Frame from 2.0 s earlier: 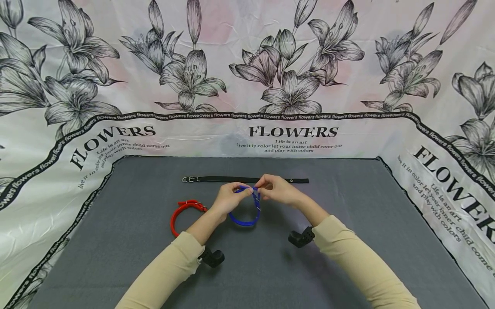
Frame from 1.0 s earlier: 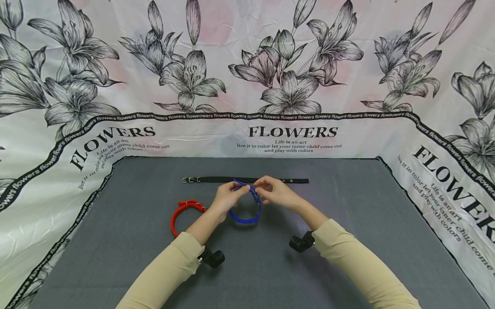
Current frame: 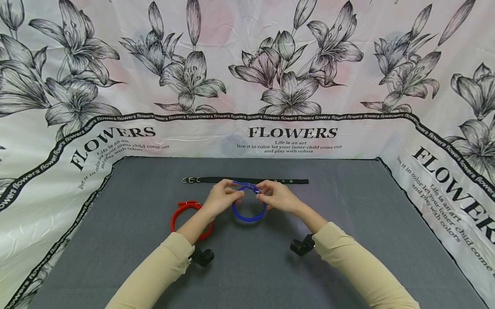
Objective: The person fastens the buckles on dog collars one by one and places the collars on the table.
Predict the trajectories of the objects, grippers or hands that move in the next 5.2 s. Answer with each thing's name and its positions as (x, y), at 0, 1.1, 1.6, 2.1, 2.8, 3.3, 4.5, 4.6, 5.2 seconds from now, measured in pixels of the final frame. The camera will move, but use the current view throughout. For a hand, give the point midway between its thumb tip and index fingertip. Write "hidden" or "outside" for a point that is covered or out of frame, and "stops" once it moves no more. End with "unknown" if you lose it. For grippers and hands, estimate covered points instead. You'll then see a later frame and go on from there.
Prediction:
blue dog collar: (249, 203) (246, 214) (243, 218) stops
left hand: (245, 187) (239, 206) (236, 210) (236, 211) (229, 189) (218, 179) (211, 185) (211, 185) (209, 181)
right hand: (259, 193) (256, 203) (253, 206) (253, 207) (273, 188) (287, 181) (293, 185) stops

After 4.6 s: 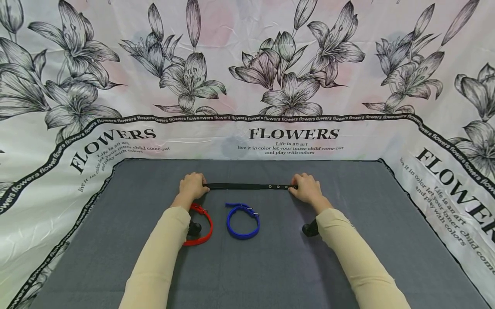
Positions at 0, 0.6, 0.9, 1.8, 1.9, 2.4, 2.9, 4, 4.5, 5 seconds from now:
black dog collar: (246, 186) (246, 182) (246, 181) (246, 180) (246, 180) (247, 189) (250, 201) (255, 209) stops
left hand: (211, 187) (209, 183) (206, 182) (205, 172) (205, 170) (206, 169) (213, 166) (235, 173) (247, 176) (250, 178)
right hand: (295, 187) (295, 184) (297, 180) (299, 178) (298, 176) (295, 168) (294, 162) (267, 180) (261, 185) (259, 183)

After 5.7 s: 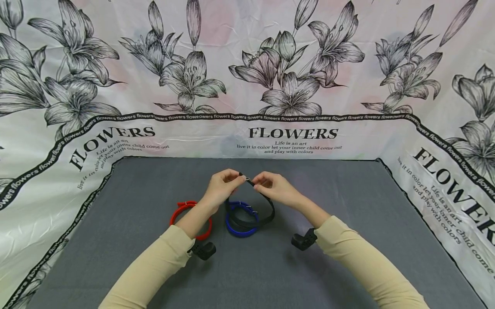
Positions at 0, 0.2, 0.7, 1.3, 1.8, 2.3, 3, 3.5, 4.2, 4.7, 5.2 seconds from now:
right hand: (257, 185) (259, 187) (256, 184) (256, 184) (255, 182) (252, 179) (256, 175) (257, 177) (254, 183) stops

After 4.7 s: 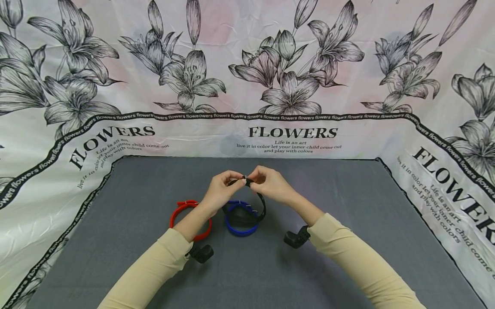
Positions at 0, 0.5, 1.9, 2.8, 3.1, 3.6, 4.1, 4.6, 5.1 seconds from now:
left hand: (249, 179) (249, 181) (239, 174) (245, 175) (242, 171) (243, 173) (245, 174) (247, 177) (249, 183)

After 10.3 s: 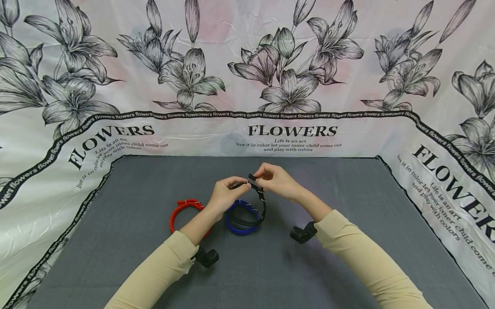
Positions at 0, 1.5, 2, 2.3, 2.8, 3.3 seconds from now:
black dog collar: (247, 203) (245, 205) (247, 205) (248, 203) (250, 196) (258, 198)
right hand: (260, 180) (259, 184) (258, 187) (258, 184) (264, 186) (273, 185)

